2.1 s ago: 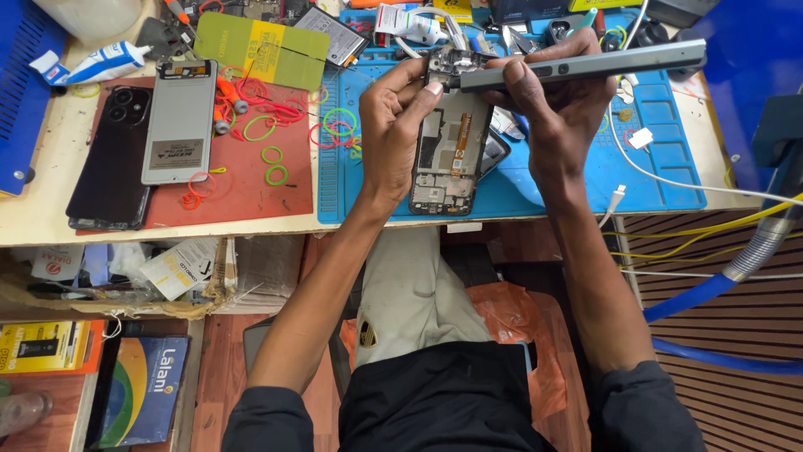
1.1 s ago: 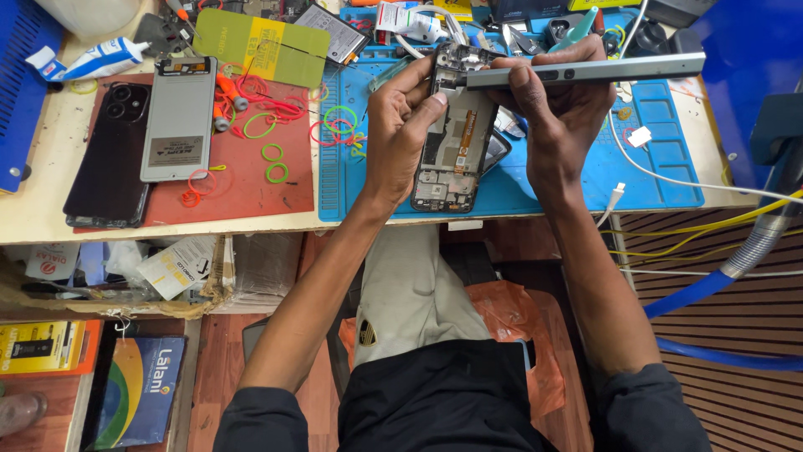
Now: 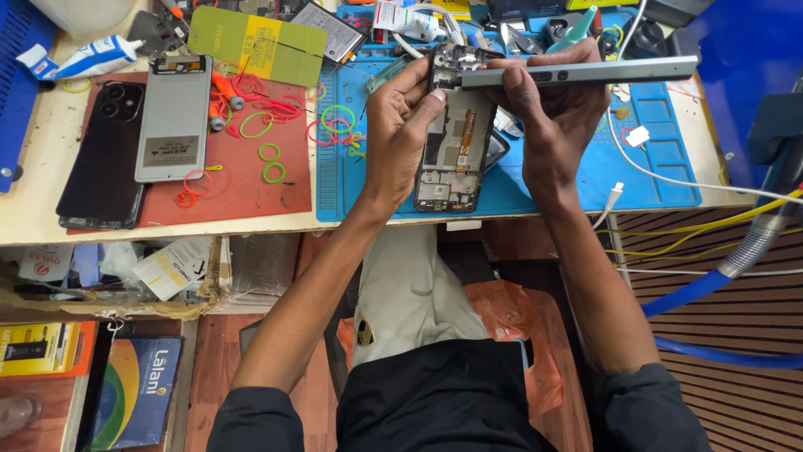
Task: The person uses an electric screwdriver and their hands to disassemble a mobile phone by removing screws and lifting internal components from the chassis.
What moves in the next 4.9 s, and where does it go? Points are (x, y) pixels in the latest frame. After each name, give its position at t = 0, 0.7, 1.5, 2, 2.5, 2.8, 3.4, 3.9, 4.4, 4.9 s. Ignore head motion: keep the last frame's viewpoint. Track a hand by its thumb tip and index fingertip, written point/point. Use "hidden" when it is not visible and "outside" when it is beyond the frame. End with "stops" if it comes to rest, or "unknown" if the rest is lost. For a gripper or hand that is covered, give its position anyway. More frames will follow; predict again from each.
left hand: (443, 94)/(457, 60) (444, 88)/(454, 56) (440, 100)/(451, 54) (445, 100)/(454, 50) (445, 110)/(457, 55) (445, 111)/(452, 57) (445, 110)/(453, 56) (426, 112)/(454, 57) stops
right hand: (512, 69)/(540, 66) (522, 65)/(546, 64) (518, 65)/(543, 62) (519, 64)/(545, 61) (518, 65)/(543, 69) (517, 72)/(549, 66) (514, 79)/(549, 71) (512, 81)/(548, 72) stops

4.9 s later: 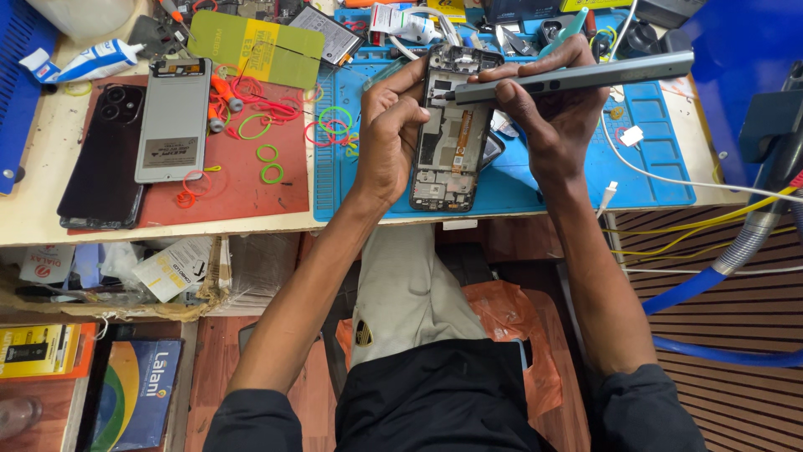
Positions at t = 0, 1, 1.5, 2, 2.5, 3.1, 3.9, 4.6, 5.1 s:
grey electric screwdriver: (572, 79) (576, 77) (583, 57) (576, 60) stops
left hand: (421, 110)/(448, 58) (429, 99)/(465, 51) (442, 48)/(458, 59) (443, 58)/(463, 40) (444, 58)/(465, 47) (448, 59)/(469, 51) (450, 59)/(470, 51) (454, 57)/(461, 81) (454, 61)/(465, 77)
right hand: (503, 83)/(538, 73) (508, 78)/(542, 69) (510, 65)/(545, 56) (510, 65)/(540, 58) (512, 67)/(539, 58) (511, 67)/(540, 59) (512, 67)/(540, 61) (520, 61)/(540, 60) (521, 61)/(540, 58)

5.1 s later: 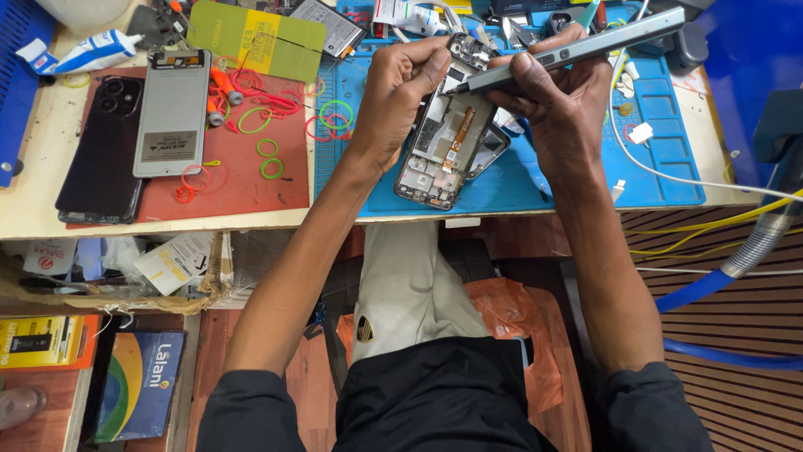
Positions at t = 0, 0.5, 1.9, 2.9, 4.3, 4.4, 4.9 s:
opened phone chassis: (452, 124) (452, 124) (452, 123) (453, 124) (457, 107) stops
grey electric screwdriver: (576, 51) (573, 51) (573, 52) (572, 54) (603, 58) stops
left hand: (450, 54)/(461, 71) (453, 55)/(467, 54) (452, 56)/(466, 40) (452, 55)/(468, 44) (451, 88)/(471, 37) (454, 85)/(470, 36) (451, 82)/(464, 43)
right hand: (518, 55)/(538, 53) (523, 57)/(536, 52) (526, 58)/(538, 50) (527, 59)/(535, 54) (547, 49)/(565, 49) (546, 52)/(565, 49) (538, 52)/(563, 51)

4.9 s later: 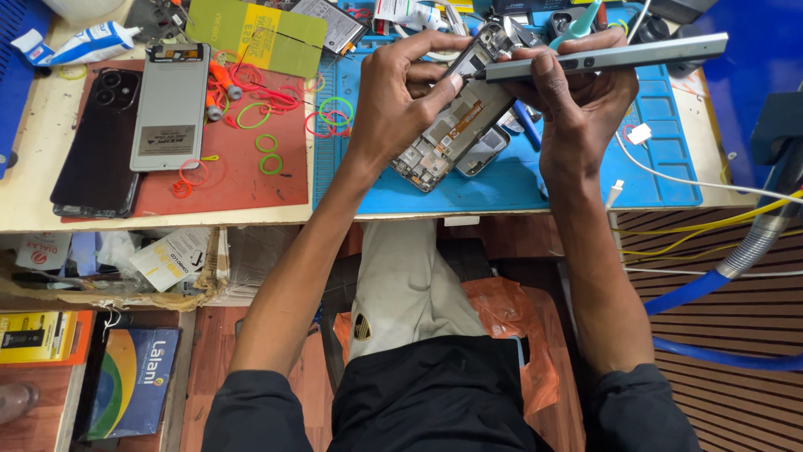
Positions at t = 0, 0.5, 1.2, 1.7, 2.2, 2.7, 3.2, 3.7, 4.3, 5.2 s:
opened phone chassis: (459, 110) (458, 113) (459, 109) (469, 90) (472, 89) (475, 88) (473, 81) (474, 81) (472, 82) (468, 86)
grey electric screwdriver: (604, 59) (605, 58) (607, 59) (611, 67) (608, 67) (607, 62) (573, 70) (603, 66) (599, 66) (590, 65)
left hand: (455, 81)/(469, 42) (451, 82)/(468, 42) (447, 82)/(466, 32) (453, 69)/(462, 36) (453, 70)/(447, 41) (457, 72)/(447, 38) (455, 67)/(446, 30) (451, 82)/(453, 13) (455, 93)/(455, 14) (453, 93)/(447, 24)
right hand: (543, 52)/(567, 52) (543, 52)/(569, 51) (543, 56)/(571, 51) (545, 57)/(581, 52) (543, 57)/(579, 53) (544, 55)/(577, 51) (516, 71)/(546, 67) (544, 57)/(572, 54) (545, 55)/(566, 53) (528, 61)/(558, 60)

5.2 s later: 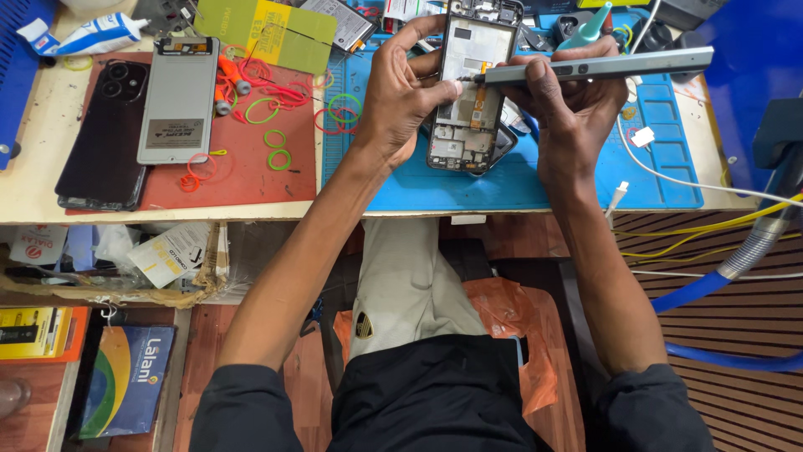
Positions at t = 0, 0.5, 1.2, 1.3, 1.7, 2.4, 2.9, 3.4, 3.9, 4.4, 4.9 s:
left hand: (460, 92)/(455, 23) (460, 91)/(456, 18) (456, 92)/(458, 14) (455, 93)/(458, 15) (460, 83)/(444, 12) (460, 84)/(452, 15) (441, 81)/(452, 17) (453, 91)/(457, 13) (457, 89)/(463, 9) (457, 87)/(462, 4) (442, 86)/(457, 11)
right hand: (536, 61)/(566, 61) (538, 63)/(567, 62) (552, 58)/(568, 56) (547, 61)/(569, 61) (538, 59)/(563, 61) (536, 60)/(563, 63) (533, 62)/(559, 62) (533, 65)/(560, 64) (532, 65)/(561, 61) (535, 62)/(562, 61) (520, 74)/(551, 69)

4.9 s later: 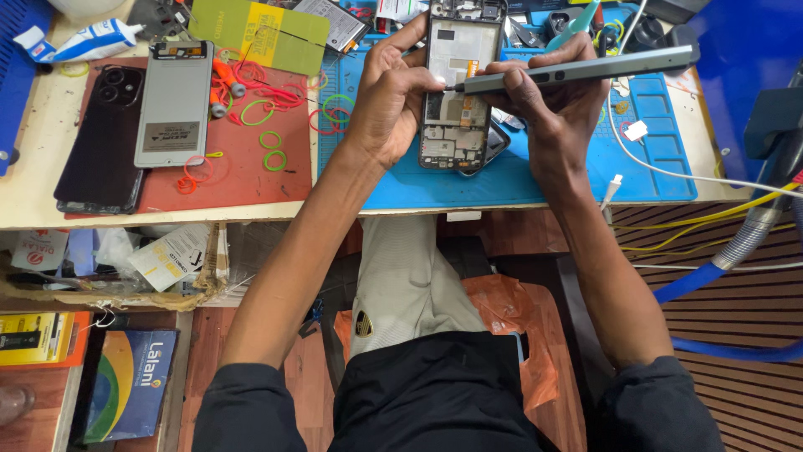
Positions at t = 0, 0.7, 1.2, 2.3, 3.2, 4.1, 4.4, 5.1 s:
opened phone chassis: (460, 82) (460, 83) (467, 71) (469, 57) stops
left hand: (434, 84)/(448, 10) (442, 64)/(449, 6) (444, 89)/(456, 8) (453, 78)/outside (456, 84)/outside (458, 84)/outside (458, 84)/outside (462, 79)/outside
right hand: (510, 70)/(541, 65) (506, 74)/(541, 68) (527, 59)/(555, 58) (533, 58)/(561, 54) (542, 58)/(563, 54) (540, 54)/(560, 59) stops

